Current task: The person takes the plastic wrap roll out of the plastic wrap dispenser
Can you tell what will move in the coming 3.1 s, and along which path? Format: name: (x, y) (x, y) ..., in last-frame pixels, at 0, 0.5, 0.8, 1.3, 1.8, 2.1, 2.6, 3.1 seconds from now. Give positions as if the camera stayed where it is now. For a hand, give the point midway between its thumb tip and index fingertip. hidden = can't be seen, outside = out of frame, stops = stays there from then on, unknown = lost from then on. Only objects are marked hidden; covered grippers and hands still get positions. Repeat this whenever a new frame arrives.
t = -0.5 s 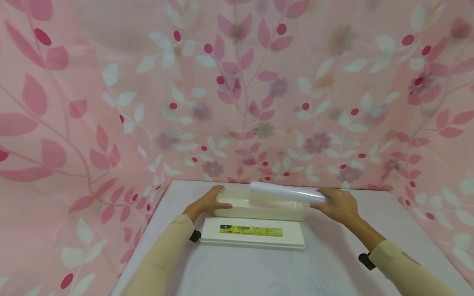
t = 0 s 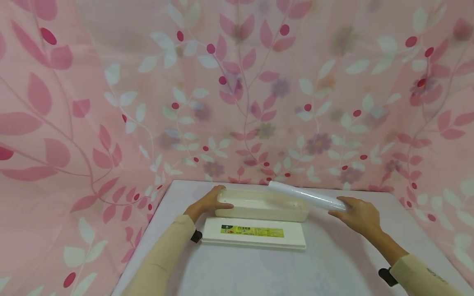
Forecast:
white plastic wrap roll: (310, 197) (329, 200) (337, 199) (333, 213) stops
right hand: (334, 207) (351, 215) (355, 217) (351, 228) (346, 231) (344, 233) stops

